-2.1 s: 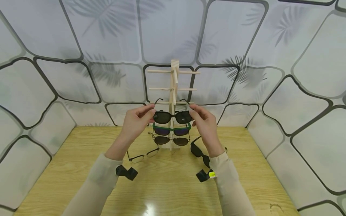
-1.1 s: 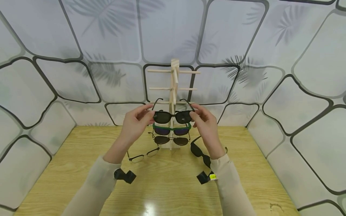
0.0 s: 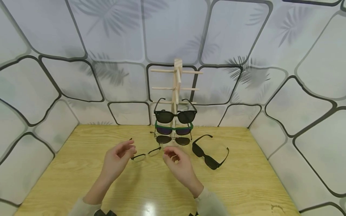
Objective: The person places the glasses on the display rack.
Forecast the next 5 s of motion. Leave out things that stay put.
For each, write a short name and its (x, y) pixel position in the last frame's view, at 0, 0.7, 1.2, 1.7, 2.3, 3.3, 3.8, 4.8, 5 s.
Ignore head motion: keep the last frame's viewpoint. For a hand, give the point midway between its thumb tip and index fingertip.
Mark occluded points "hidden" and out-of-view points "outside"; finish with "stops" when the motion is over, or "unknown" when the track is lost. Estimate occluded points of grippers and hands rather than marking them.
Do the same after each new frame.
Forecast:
clear half-rim eyeglasses: (147, 154) (147, 154) (147, 154) (146, 156) (144, 161) (135, 162) (131, 160) (126, 154) (126, 153)
left hand: (135, 145) (131, 153) (131, 153) (129, 153) (128, 158) (119, 157) (114, 155) (106, 147) (105, 146)
right hand: (163, 153) (152, 152) (153, 150) (153, 149) (154, 152) (149, 151) (146, 149) (143, 142) (143, 140)

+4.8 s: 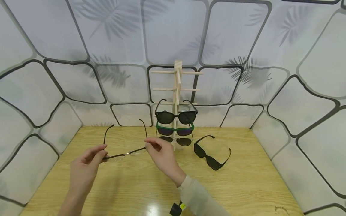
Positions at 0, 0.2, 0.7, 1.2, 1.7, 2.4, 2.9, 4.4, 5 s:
clear half-rim eyeglasses: (127, 154) (126, 153) (128, 145) (135, 136) (145, 128) (161, 120) (169, 113) (177, 101) (177, 102)
left hand: (108, 148) (107, 146) (107, 137) (112, 127) (122, 118) (140, 108) (148, 104) (159, 94) (159, 95)
right hand: (145, 142) (145, 141) (149, 134) (157, 125) (169, 119) (185, 113) (193, 106) (198, 94) (197, 94)

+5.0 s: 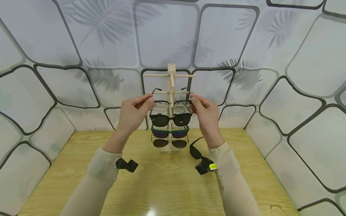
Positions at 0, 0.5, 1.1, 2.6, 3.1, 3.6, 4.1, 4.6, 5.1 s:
black thick-framed rectangular sunglasses: (202, 158) (202, 158) (202, 158) (202, 158) (202, 158) (202, 157) (202, 157) (207, 161) (209, 162)
left hand: (153, 98) (153, 97) (153, 98) (181, 156) (193, 157) (195, 148) (194, 146) (196, 149) (198, 151)
right hand: (191, 96) (191, 97) (192, 97) (209, 135) (215, 148) (218, 159) (218, 163) (223, 164) (226, 163)

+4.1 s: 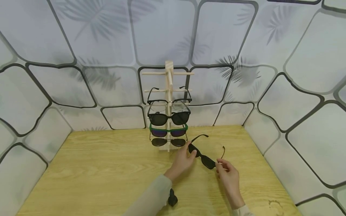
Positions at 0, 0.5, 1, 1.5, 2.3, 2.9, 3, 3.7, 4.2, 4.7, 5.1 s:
black thick-framed rectangular sunglasses: (201, 156) (206, 159) (208, 161) (215, 159) (223, 151) (226, 140) (226, 137) (223, 122) (219, 111) (211, 100) (200, 90)
left hand: (193, 145) (195, 147) (197, 149) (203, 148) (208, 140) (209, 129) (208, 127) (204, 110) (198, 99) (189, 88) (176, 77)
right hand: (217, 161) (222, 161) (225, 161) (232, 156) (242, 146) (249, 135) (249, 132) (249, 116) (245, 106) (238, 93) (226, 81)

